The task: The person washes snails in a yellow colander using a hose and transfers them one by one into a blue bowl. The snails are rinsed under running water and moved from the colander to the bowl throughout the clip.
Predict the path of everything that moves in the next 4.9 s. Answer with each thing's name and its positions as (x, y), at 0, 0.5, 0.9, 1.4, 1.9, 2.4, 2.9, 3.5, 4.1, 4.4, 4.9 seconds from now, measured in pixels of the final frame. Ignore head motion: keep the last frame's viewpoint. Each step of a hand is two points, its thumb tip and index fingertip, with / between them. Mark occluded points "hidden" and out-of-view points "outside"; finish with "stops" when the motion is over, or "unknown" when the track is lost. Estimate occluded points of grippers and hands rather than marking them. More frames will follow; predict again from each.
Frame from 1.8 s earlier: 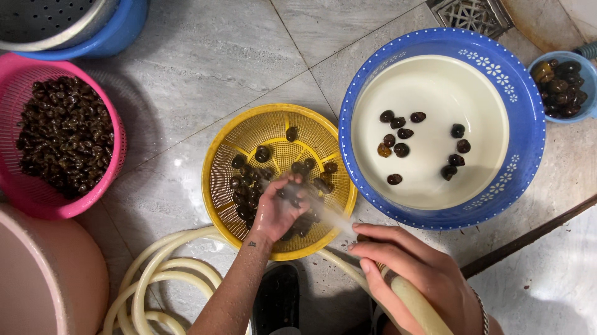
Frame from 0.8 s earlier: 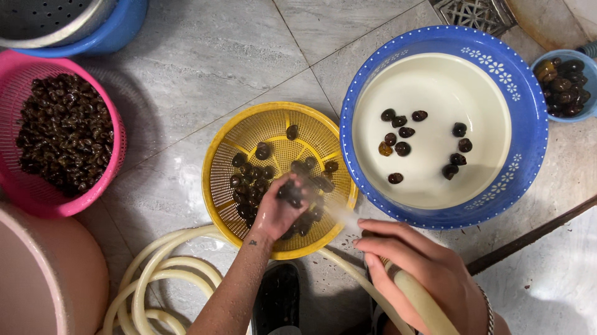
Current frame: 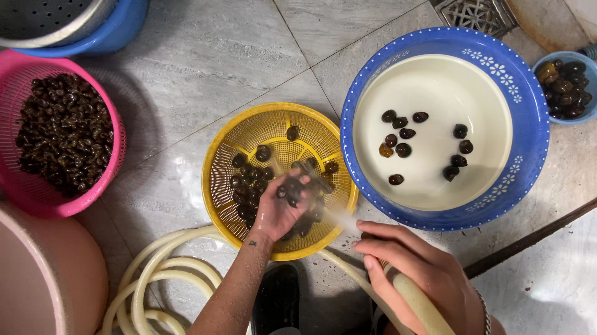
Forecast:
cream rubber hose: (404, 285) (404, 287) (399, 292) (398, 292) (400, 291) (401, 291) (404, 293) (385, 283) (396, 285) (390, 285) (399, 287)
handful of dark snails: (291, 191) (291, 193) (290, 192) (294, 196) (291, 193) (293, 197) (290, 194) (348, 163) hidden hidden hidden
left hand: (289, 178)/(296, 176) (281, 172)/(297, 177) (283, 173)/(298, 171) (292, 178)/(301, 175) (287, 175)/(298, 171) (287, 173)/(297, 186) (281, 171)/(295, 179) (337, 145)/(357, 137) (304, 187)/(280, 158) (303, 199)/(305, 183) (284, 177)/(300, 171)

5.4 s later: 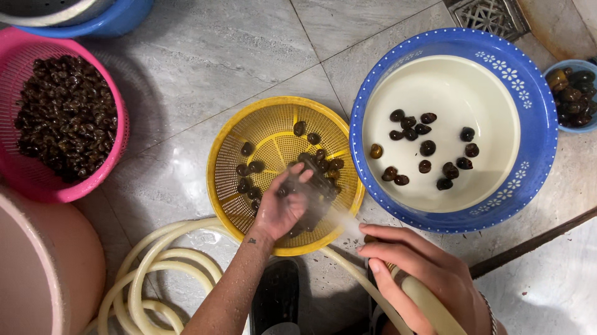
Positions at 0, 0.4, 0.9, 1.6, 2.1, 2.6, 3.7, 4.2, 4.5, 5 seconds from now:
handful of dark snails: (288, 187) (286, 187) (287, 191) (280, 173) (290, 173) hidden (287, 169) (284, 171) (282, 179) (286, 173)
left hand: (289, 173)/(302, 168) (279, 170)/(287, 191) (281, 170)/(288, 183) (294, 164)/(291, 160) (302, 175)/(290, 167) (311, 168)/(297, 153) (300, 164)/(293, 164) (280, 151)/(291, 157) (293, 179)/(288, 166) (311, 151)/(298, 131)

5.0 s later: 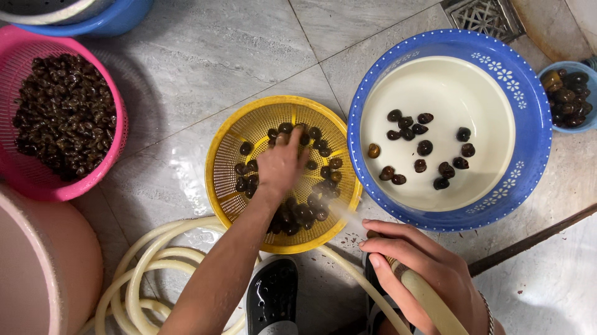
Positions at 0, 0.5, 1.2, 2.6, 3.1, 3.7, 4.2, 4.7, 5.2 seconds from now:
cream rubber hose: (412, 281) (426, 296) (413, 286) (416, 284) (418, 281) (414, 287) (420, 284) (408, 280) (405, 280)
handful of dark snails: (284, 172) (288, 166) hidden (291, 177) (293, 179) (292, 178) (287, 180) (341, 155) hidden
left hand: (309, 150)/(296, 130) (291, 151)/(304, 150) (311, 160)/(295, 148) (284, 159)/(297, 164) (286, 160)/(299, 161) (280, 156)/(296, 164) (286, 158)/(297, 162) (314, 136)/(344, 128) (326, 190)/(295, 154)

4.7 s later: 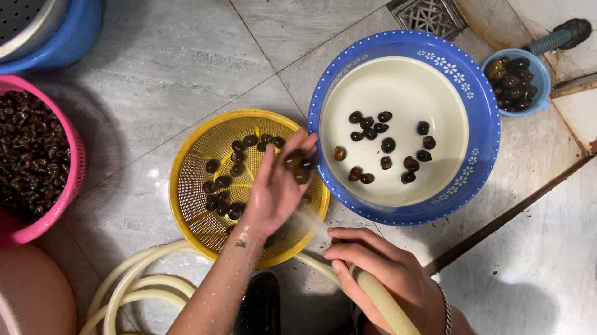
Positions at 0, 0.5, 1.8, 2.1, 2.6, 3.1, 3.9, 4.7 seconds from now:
cream rubber hose: (368, 283) (364, 283) (355, 301) (359, 297) (360, 294) (360, 299) (365, 288) (365, 293)
left hand: (270, 149)/(302, 137) (295, 199)/(261, 166) (235, 175)/(265, 174) (255, 185)/(266, 178) (255, 172)/(239, 167) (247, 175)/(261, 178) (251, 176)/(262, 179) (247, 176)/(257, 189)
right hand: (337, 264)/(325, 256) (334, 267)/(324, 258) (323, 280)/(308, 276) (325, 278)/(308, 273) (324, 277)/(308, 273) (325, 277)/(311, 271) (331, 268)/(316, 260) (327, 274)/(311, 268)

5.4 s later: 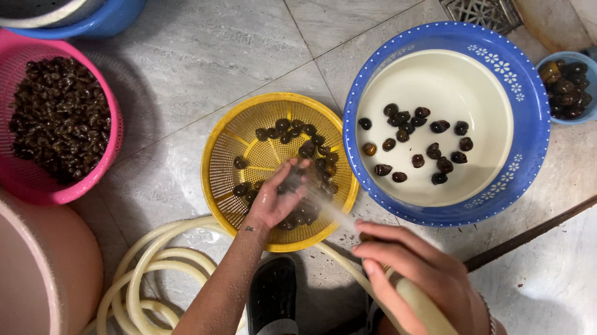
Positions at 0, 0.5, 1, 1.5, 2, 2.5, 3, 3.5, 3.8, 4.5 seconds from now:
cream rubber hose: (407, 289) (415, 285) (408, 281) (405, 282) (405, 288) (391, 299) (402, 285) (390, 293) (390, 294) (398, 291)
handful of dark snails: (292, 181) (288, 181) (404, 156) hidden hidden hidden hidden hidden hidden hidden
left hand: (288, 166)/(297, 164) (282, 159)/(294, 166) (390, 135)/(402, 127) (336, 194)/(333, 171) (292, 163)/(312, 163) (280, 161)/(295, 172) (283, 162)/(301, 160) (286, 162)/(295, 168) (291, 169)/(299, 165) (293, 168)/(304, 167)
right hand: (371, 263)/(353, 253) (377, 262)/(360, 250) (378, 257)/(371, 249) (372, 262)/(364, 252) (365, 269)/(351, 260) (357, 274)/(343, 264) (367, 262)/(352, 253) (355, 270)/(345, 261) (356, 270)/(346, 260) (361, 267)/(347, 259)

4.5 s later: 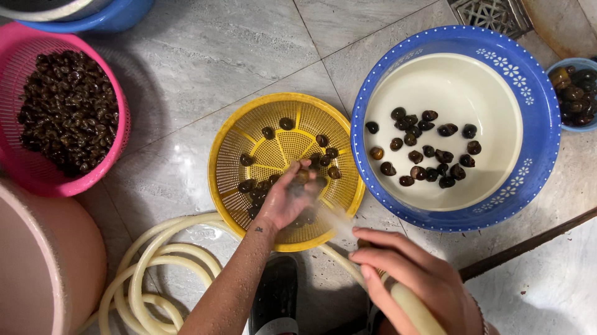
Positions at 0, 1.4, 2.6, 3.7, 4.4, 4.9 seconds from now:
cream rubber hose: (402, 294) (395, 288) (404, 297) (407, 292) (400, 294) (423, 283)
handful of dark snails: (299, 181) (447, 150) stops
handful of dark snails: hidden hidden (303, 179) (311, 181) (312, 188) (313, 186)
left hand: (298, 167)/(309, 167) (350, 185)/(343, 151) (299, 162)/(307, 166) (307, 164)/(321, 162) (313, 171)/(324, 169) (315, 169)/(325, 165)
right hand: (365, 269)/(351, 260) (370, 264)/(365, 260) (370, 270)/(360, 259) (375, 264)/(367, 253) (372, 268)/(364, 257) (385, 258)/(375, 245)

